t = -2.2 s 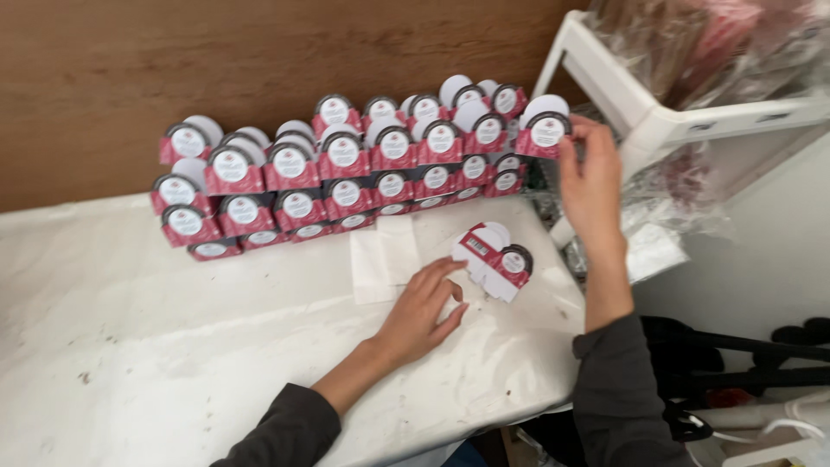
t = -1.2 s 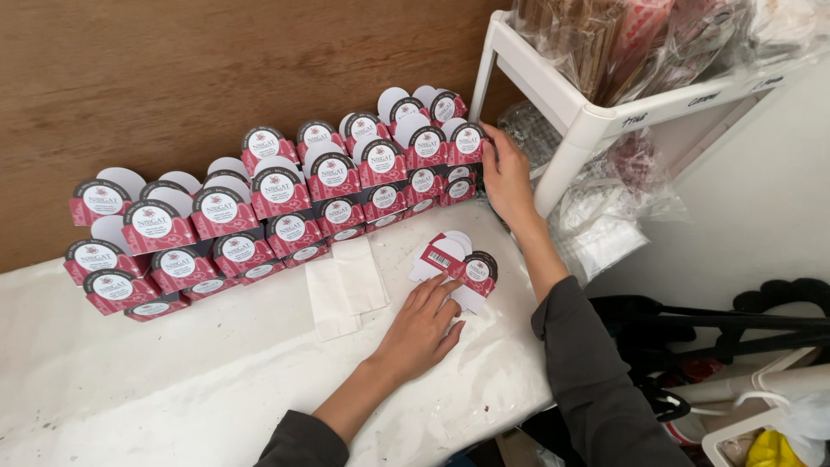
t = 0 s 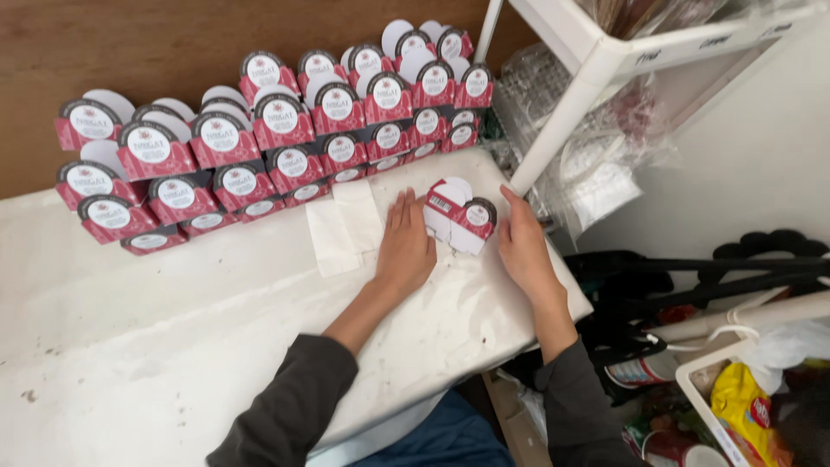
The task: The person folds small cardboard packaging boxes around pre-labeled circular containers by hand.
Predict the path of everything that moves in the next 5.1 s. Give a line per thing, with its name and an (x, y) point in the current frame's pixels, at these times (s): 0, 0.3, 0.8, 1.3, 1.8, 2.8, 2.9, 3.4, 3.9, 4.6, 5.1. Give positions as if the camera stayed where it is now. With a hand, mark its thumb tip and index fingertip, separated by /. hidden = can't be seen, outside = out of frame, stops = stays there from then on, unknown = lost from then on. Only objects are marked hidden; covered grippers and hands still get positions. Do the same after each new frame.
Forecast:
red and white foldable nougat carton: (459, 215) (456, 215) (443, 271) (412, 284) (322, 318) (264, 327) (265, 325) (270, 325) (275, 309) (285, 324) (327, 320)
stack of flat nougat box blanks: (458, 218) (455, 219) (440, 278) (407, 294) (310, 337) (237, 361) (237, 361) (238, 369) (239, 357) (194, 425) (194, 425)
left hand: (428, 240)/(423, 201) (426, 238)/(423, 200) (418, 313)/(410, 271) (409, 338)/(395, 276) (318, 382)/(286, 322) (260, 394)/(211, 348) (261, 389)/(213, 345) (259, 374)/(229, 356) (271, 369)/(220, 335) (286, 387)/(233, 360) (311, 350)/(294, 347)
right hand: (505, 223)/(502, 187) (494, 243)/(489, 201) (487, 289)/(472, 256) (433, 301)/(417, 268) (340, 372)/(305, 312) (283, 359)/(244, 296) (280, 353)/(243, 299) (273, 329)/(252, 308) (278, 290)/(280, 294) (290, 314)/(296, 321) (329, 312)/(330, 318)

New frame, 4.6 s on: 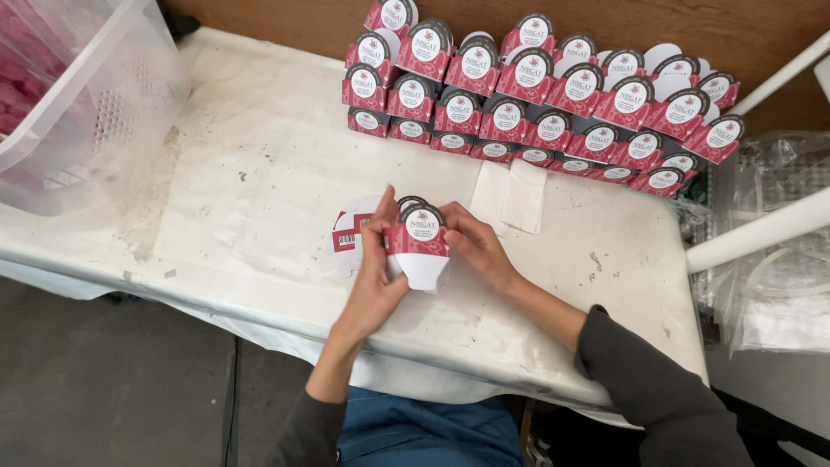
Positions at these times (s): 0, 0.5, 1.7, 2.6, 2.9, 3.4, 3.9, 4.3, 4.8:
red and white foldable nougat carton: (418, 244) (446, 264) (450, 256) (441, 258) (440, 256) (449, 262) (451, 263) (472, 250) (461, 247)
left hand: (420, 274)/(399, 227) (446, 265)/(433, 254) (426, 260)/(420, 240) (441, 256)/(436, 266) (436, 259)/(417, 277) (445, 266)/(422, 283) (448, 265)/(426, 272) (478, 286)/(445, 223) (464, 274)/(427, 226)
right hand: (444, 229)/(438, 240) (469, 249)/(464, 256) (465, 258)/(468, 215) (468, 259)/(460, 218) (466, 261)/(476, 265) (472, 256)/(441, 254) (469, 254)/(469, 273) (492, 226)/(456, 224) (506, 244)/(464, 220)

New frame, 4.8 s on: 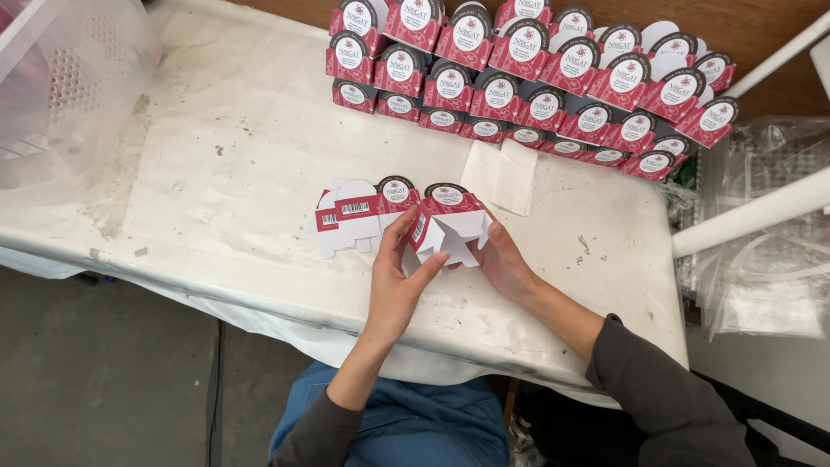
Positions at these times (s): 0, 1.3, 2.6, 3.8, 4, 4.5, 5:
left hand: (451, 256)/(414, 206) (438, 245)/(424, 222) (444, 245)/(431, 233) (429, 243)/(432, 217) (451, 260)/(430, 214) (432, 246)/(414, 215) (427, 242)/(414, 215)
right hand: (494, 225)/(452, 201) (443, 251)/(437, 215) (459, 235)/(442, 216) (448, 234)/(447, 194) (453, 225)/(445, 197) (456, 225)/(443, 206) (461, 221)/(444, 205)

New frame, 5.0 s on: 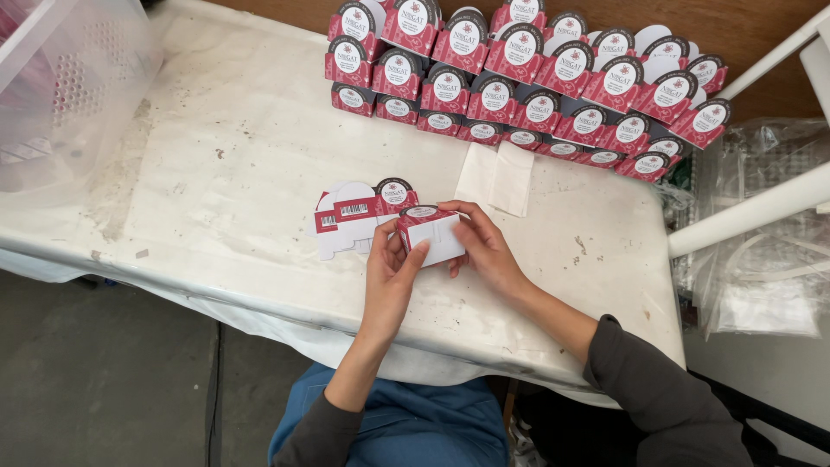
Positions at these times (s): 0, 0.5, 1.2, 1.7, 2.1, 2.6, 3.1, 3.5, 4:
left hand: (424, 242)/(411, 216) (434, 252)/(407, 211) (422, 243)/(398, 209) (407, 240)/(395, 195) (414, 252)/(431, 213) (403, 244)/(402, 216) (408, 246)/(407, 219) (418, 260)/(413, 235) (402, 238)/(391, 240)
right hand: (458, 222)/(441, 206) (452, 243)/(437, 196) (463, 228)/(436, 200) (458, 231)/(436, 199) (460, 224)/(442, 212) (451, 239)/(436, 214) (465, 228)/(454, 204) (465, 236)/(433, 224) (456, 253)/(424, 235)

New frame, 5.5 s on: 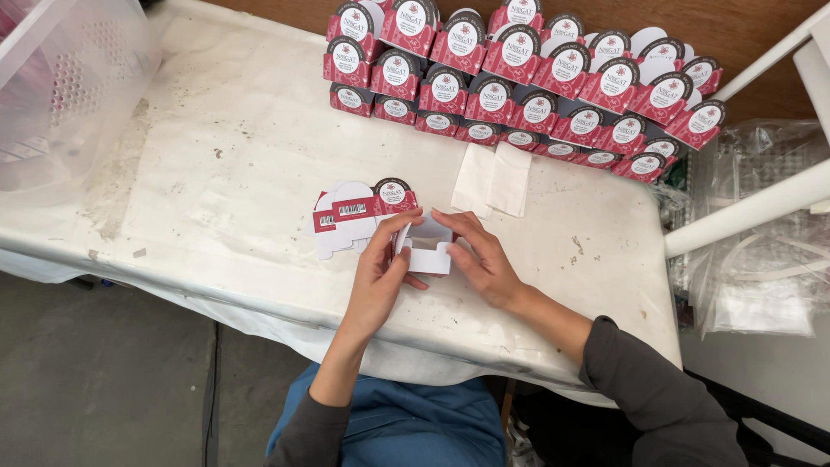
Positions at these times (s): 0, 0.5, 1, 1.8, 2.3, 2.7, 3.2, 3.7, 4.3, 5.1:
left hand: (409, 251)/(422, 222) (411, 254)/(421, 218) (416, 258)/(422, 216) (420, 264)/(425, 221) (414, 264)/(420, 222) (426, 262)/(430, 232) (434, 262)/(439, 239) (434, 265)/(420, 226) (438, 267)/(422, 232) (440, 265)/(409, 207)
right hand: (455, 246)/(433, 214) (446, 248)/(433, 217) (440, 256)/(437, 229) (441, 243)/(438, 238) (444, 243)/(438, 235) (457, 242)/(448, 233) (447, 245)/(469, 244) (442, 252)/(467, 244) (443, 245)/(442, 239) (465, 230)/(450, 206)

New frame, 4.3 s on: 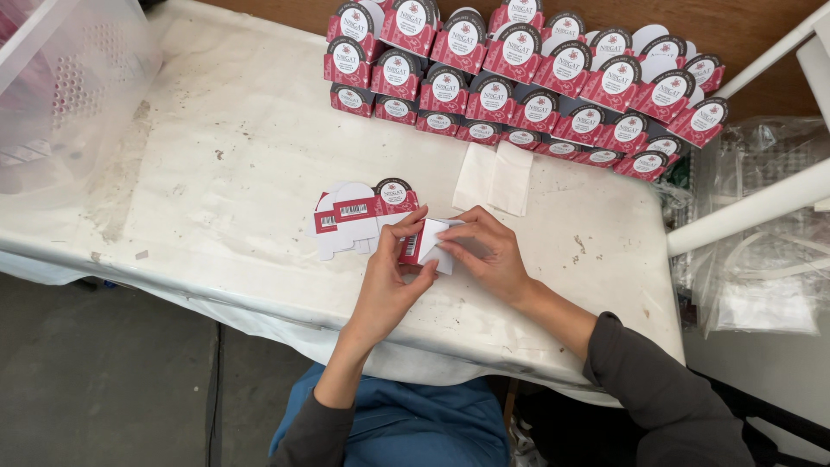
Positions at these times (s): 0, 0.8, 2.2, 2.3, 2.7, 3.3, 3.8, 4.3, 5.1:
left hand: (439, 266)/(423, 232) (442, 265)/(410, 206) (438, 276)/(433, 215) (439, 277)/(434, 216) (439, 277)/(435, 217) (439, 275)/(432, 215) (440, 279)/(439, 220) (444, 279)/(436, 222) (447, 273)/(429, 214)
right hand: (445, 244)/(443, 239) (466, 229)/(451, 206) (437, 255)/(442, 213) (438, 254)/(442, 214) (442, 245)/(444, 213) (445, 236)/(438, 212) (450, 232)/(443, 218) (447, 237)/(444, 228) (456, 226)/(434, 202)

